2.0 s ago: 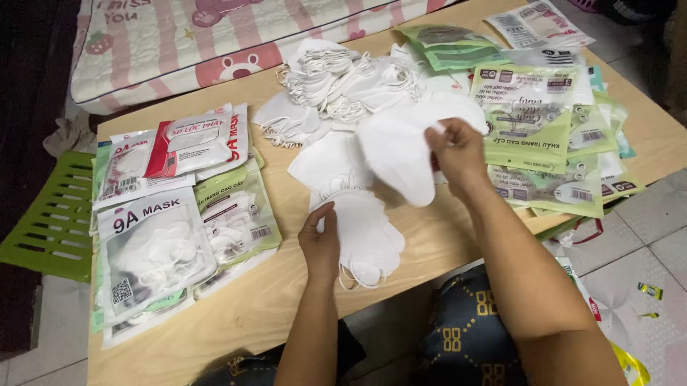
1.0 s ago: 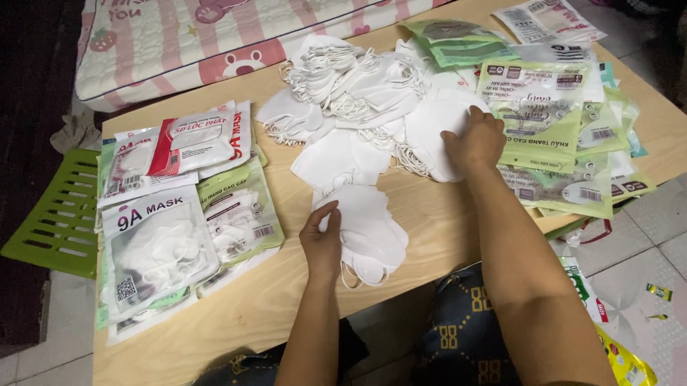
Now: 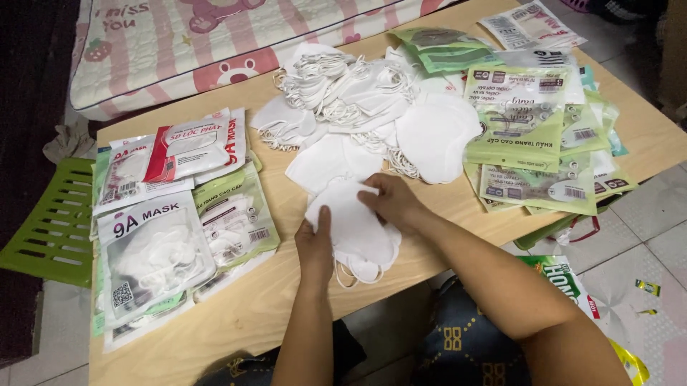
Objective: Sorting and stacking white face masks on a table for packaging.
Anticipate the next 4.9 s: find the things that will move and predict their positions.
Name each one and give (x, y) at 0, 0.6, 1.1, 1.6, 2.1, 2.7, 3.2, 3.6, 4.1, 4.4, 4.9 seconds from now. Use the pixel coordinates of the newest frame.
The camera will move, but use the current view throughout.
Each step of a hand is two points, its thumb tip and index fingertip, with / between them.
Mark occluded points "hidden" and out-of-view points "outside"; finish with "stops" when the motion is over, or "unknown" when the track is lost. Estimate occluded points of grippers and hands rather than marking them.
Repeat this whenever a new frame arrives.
white folded face mask: (437, 136) (437, 136) (427, 140) (429, 139) (428, 138) (424, 139) (353, 228) (359, 232) (359, 232) (359, 232) hidden
white folded face mask: hidden hidden hidden hidden hidden hidden (435, 137) (435, 137) (432, 138) (428, 140) (369, 197)
left hand: (326, 206)/(331, 204) (335, 219)/(336, 207) (335, 219)/(336, 208) (334, 218)/(336, 207) (334, 219)/(336, 208) (334, 218)/(335, 208) (324, 210)/(330, 210) (330, 215)/(325, 203) (333, 218)/(334, 206) (332, 218)/(332, 206) (315, 208)/(330, 205)
right hand: (359, 193)/(360, 191) (433, 142)/(457, 116) (445, 134)/(450, 125) (448, 146)/(450, 132) (444, 145)/(451, 132) (447, 124)/(451, 119) (364, 213)/(358, 198) (432, 142)/(440, 127) (444, 141)/(458, 129) (449, 127)/(450, 125) (397, 172)/(395, 172)

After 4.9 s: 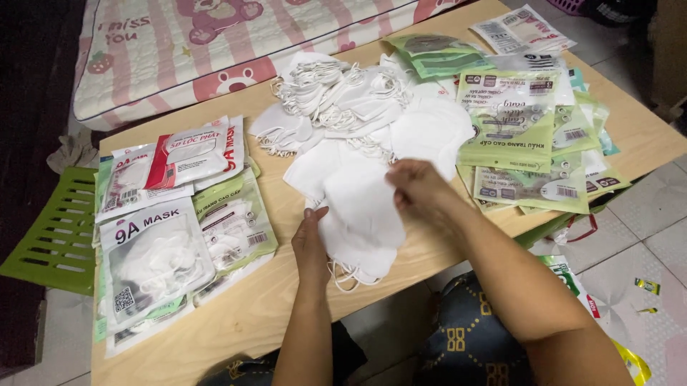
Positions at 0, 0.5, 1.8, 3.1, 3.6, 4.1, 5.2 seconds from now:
stack of white face masks: (357, 240) (353, 236) (346, 208) (348, 219) (323, 230) (277, 224) (295, 237)
white folded face mask: (363, 199) (353, 227) hidden hidden hidden hidden hidden
left hand: (310, 211)/(326, 207) (318, 220)/(304, 207) (293, 221)/(320, 212) (356, 244)/(343, 214) (323, 242)/(318, 222) (286, 228)/(281, 216) (302, 243)/(300, 226)
right hand: (390, 174)/(388, 174) (370, 210)/(352, 183) (354, 241)/(355, 210) (355, 235)/(351, 221) (337, 237)/(331, 221) (350, 212)/(337, 193) (336, 228)/(326, 213)

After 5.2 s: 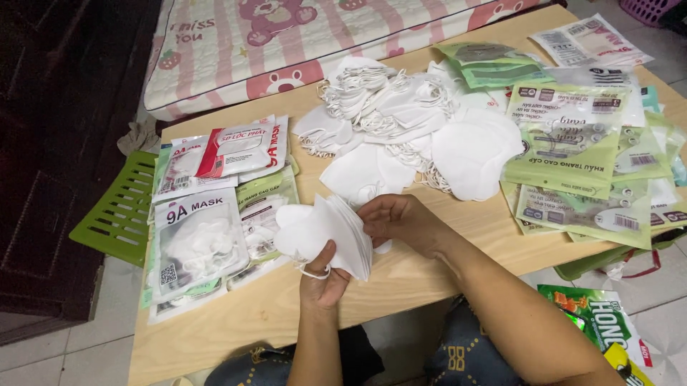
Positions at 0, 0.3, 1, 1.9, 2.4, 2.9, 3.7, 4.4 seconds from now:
right hand: (365, 230)/(357, 215) (367, 226)/(356, 201) (365, 235)/(355, 219) (361, 230)/(352, 222) (367, 224)/(354, 219) (364, 225)/(354, 216) (362, 230)/(354, 219) (368, 230)/(356, 213)

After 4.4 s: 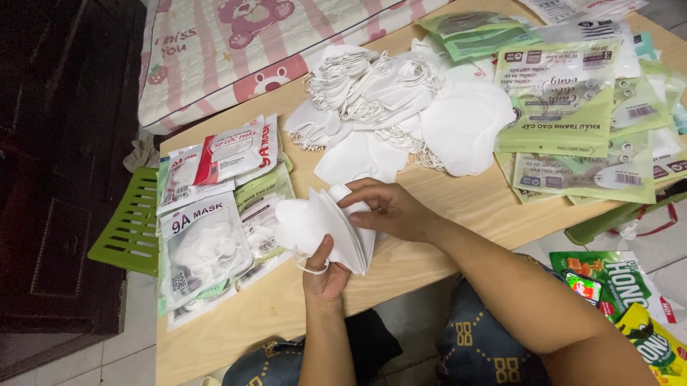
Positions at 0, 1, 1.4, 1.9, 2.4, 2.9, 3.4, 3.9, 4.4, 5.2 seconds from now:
stack of white face masks: (325, 228) (325, 229) (325, 229) (326, 230) (327, 230) (330, 232) (337, 233) stops
left hand: (325, 235)/(327, 218) (325, 235)/(327, 216) (325, 236)/(329, 217) (327, 235)/(328, 216) (328, 238)/(327, 217) (341, 239)/(331, 213) (364, 236)/(320, 225) (356, 240)/(329, 220) (340, 234)/(325, 214) (333, 231)/(322, 212)
right hand: (356, 220)/(343, 204) (354, 215)/(339, 199) (353, 220)/(341, 202) (352, 221)/(343, 206) (359, 210)/(342, 195) (355, 207)/(345, 203) (371, 212)/(362, 196) (379, 223)/(373, 207) (389, 183)/(387, 175) (379, 209)/(379, 201)

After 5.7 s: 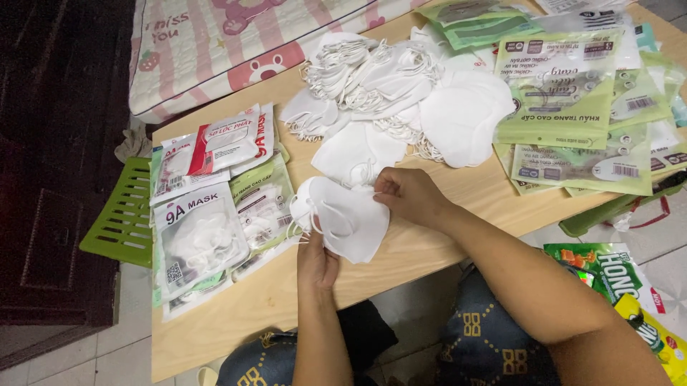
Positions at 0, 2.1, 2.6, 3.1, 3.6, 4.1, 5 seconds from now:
stack of white face masks: (339, 218) (326, 209) (333, 216) (335, 217) (328, 213) (319, 212) (321, 212)
green plastic mask pouch: (556, 89) (556, 89) (556, 89) (556, 89) (556, 89) (556, 89) (563, 56)
right hand: (379, 199)/(379, 192) (350, 226)/(345, 203) (350, 225)/(345, 201) (355, 227)/(347, 201) (365, 215)/(364, 202) (540, 111)/(566, 93) (592, 90)/(591, 86)

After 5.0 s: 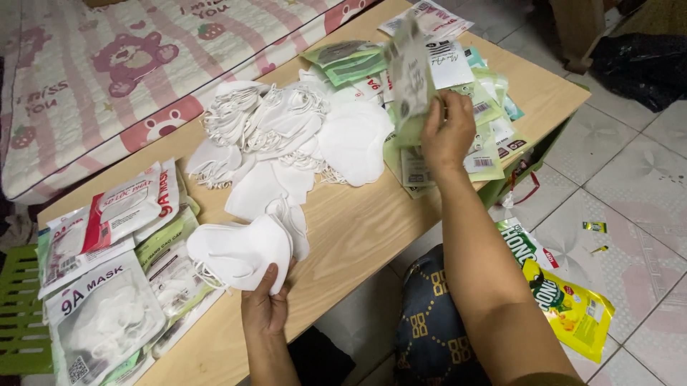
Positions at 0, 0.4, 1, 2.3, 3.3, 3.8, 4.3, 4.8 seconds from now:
stack of white face masks: (240, 253) (227, 261) (238, 253) (341, 257) (322, 290) (328, 226) (314, 223) (298, 232)
green plastic mask pouch: (410, 80) (286, 165) (270, 207) (265, 228) (274, 225) (260, 215) (259, 228) (264, 220)
left hand: (277, 266)/(261, 249) (268, 277)/(246, 252) (279, 271)/(258, 249) (298, 259)/(297, 251) (262, 259)/(258, 235) (268, 252)/(262, 230) (294, 248)/(291, 228) (294, 248)/(294, 228)
right hand: (436, 103)/(435, 100) (336, 154)/(336, 159) (300, 239)/(284, 221) (355, 238)/(342, 228) (330, 273)/(310, 266) (336, 218)/(328, 204) (311, 218)/(308, 202) (315, 240)/(308, 219)

